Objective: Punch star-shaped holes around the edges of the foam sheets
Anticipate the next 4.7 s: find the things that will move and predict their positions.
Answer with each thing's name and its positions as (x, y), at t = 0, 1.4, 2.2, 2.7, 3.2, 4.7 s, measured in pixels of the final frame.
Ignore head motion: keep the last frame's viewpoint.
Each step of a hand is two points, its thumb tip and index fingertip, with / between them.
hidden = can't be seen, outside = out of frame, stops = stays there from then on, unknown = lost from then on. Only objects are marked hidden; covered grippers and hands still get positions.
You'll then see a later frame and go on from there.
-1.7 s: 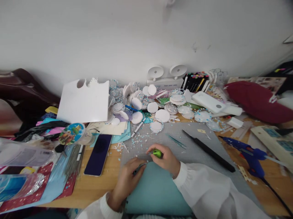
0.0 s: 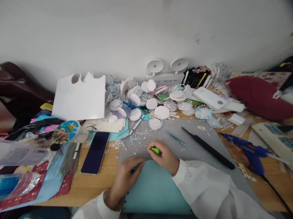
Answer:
green craft punch: (156, 150) (161, 142) (159, 145) (157, 150) (155, 152) (149, 152)
light blue foam sheet with star holes: (155, 190) (158, 199) (158, 202) (154, 207) (150, 189) (146, 183)
left hand: (143, 165)/(147, 163) (143, 164)/(143, 166) (141, 165)/(139, 172) (142, 165)/(142, 169) (145, 155)/(148, 155) (140, 160)/(143, 155)
right hand: (150, 151)/(148, 152) (157, 143)/(155, 138) (164, 142)/(154, 138) (155, 153)/(154, 146) (153, 158)/(151, 148) (149, 156)/(148, 148)

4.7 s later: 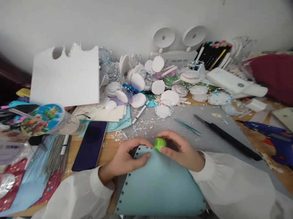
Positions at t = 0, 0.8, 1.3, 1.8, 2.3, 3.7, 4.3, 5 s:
green craft punch: (160, 144) (161, 150) (160, 151) (161, 152) (161, 150) (158, 154) (158, 153) (162, 151)
left hand: (148, 154)/(151, 148) (149, 153)/(152, 147) (149, 154)/(153, 147) (149, 153)/(153, 147) (150, 154)/(154, 145) (154, 153)/(153, 156) (150, 150)/(147, 159) (147, 147)/(145, 156)
right hand: (160, 148)/(157, 138) (159, 157)/(157, 144) (159, 161)/(155, 148) (157, 164)/(156, 150) (157, 157)/(157, 151) (154, 164)/(154, 154) (153, 163)/(153, 152) (156, 164)/(159, 152)

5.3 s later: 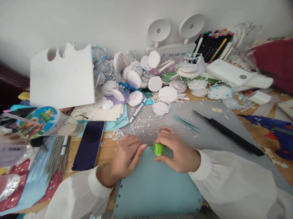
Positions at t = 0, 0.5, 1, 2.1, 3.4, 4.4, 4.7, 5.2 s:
left hand: (144, 146)/(143, 154) (166, 168)/(152, 144) (160, 157)/(152, 150) (146, 151)/(145, 147) (161, 157)/(153, 148) (163, 156)/(151, 144) (165, 159)/(152, 144) (165, 156)/(153, 148)
right hand: (154, 159)/(157, 150) (156, 157)/(157, 151) (158, 156)/(157, 150) (153, 158)/(153, 147) (157, 155)/(155, 148) (155, 151)/(158, 147) (154, 152)/(156, 146) (155, 159)/(157, 148)

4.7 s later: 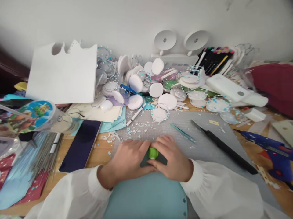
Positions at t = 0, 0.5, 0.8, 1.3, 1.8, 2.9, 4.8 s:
green craft punch: (153, 153) (154, 156) (154, 159) (154, 162) (155, 161) (152, 144) (152, 144)
teal tweezers: (183, 133) (183, 133) (183, 131) (182, 127) (185, 126) (177, 151) (187, 123)
small white scrap strip: hidden hidden hidden (172, 139) (166, 135) (152, 151) hidden
left hand: (159, 168)/(147, 151) (159, 165)/(148, 155) (157, 165)/(152, 155) (155, 166)/(151, 158) (157, 167)/(155, 157) (155, 158)/(157, 156) unknown
right hand: (149, 159)/(151, 153) (149, 167)/(152, 155) (176, 129)/(176, 126) (182, 128)/(183, 125) (178, 128)/(180, 127) (172, 153)/(172, 151) (188, 125)/(191, 128)

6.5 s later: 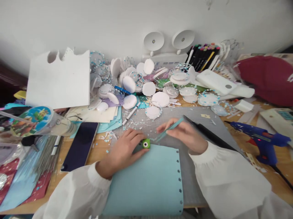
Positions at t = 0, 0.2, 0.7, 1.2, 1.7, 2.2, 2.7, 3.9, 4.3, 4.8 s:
green craft punch: (146, 144) (146, 146) (146, 146) (148, 147) (151, 144) (152, 141) (154, 137) (165, 138) (166, 132) (156, 149)
teal tweezers: (170, 128) (177, 121) (176, 122) stops
left hand: (147, 149)/(148, 141) (147, 152)/(147, 142) (146, 150)/(145, 141) (144, 149)/(148, 140) (140, 144)/(141, 148) (140, 144)/(140, 148) (141, 147)/(141, 152) (147, 157)/(150, 158) (146, 155)/(148, 155) (145, 154)/(148, 156)
right hand: (167, 133)/(167, 133) (172, 122)/(173, 123) (174, 124)/(175, 122) (148, 154)/(144, 139) (150, 151)/(148, 138) (152, 145)/(149, 137) (153, 140)/(152, 134) (153, 140)/(156, 138) (159, 135)/(159, 129) (148, 161)/(150, 144)

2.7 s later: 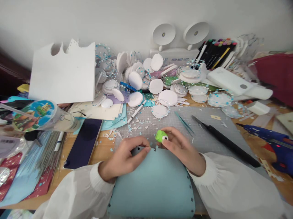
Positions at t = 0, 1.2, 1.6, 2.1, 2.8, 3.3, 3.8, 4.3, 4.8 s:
green craft punch: (161, 137) (173, 139) (175, 133) (164, 150) (161, 152) (161, 154) (161, 154) (160, 154) (160, 158)
light blue foam sheet with star holes: (152, 182) (152, 186) (151, 185) (152, 185) (152, 184) (152, 186) (152, 185) (152, 185) (154, 190)
left hand: (149, 147)/(148, 153) (155, 158)/(158, 160) (153, 156)/(156, 156) (153, 155)/(155, 157) (151, 153)/(154, 153) (152, 155)/(155, 155) (152, 154)/(155, 156) (155, 160)/(151, 153) (162, 167)/(152, 157)
right hand: (163, 141)/(161, 134) (161, 141)/(164, 138) (168, 136)/(168, 129) (157, 163)/(158, 145) (157, 165)/(156, 148) (157, 166)/(156, 151) (156, 165)/(157, 154) (156, 161)/(157, 155) (158, 163)/(159, 159)

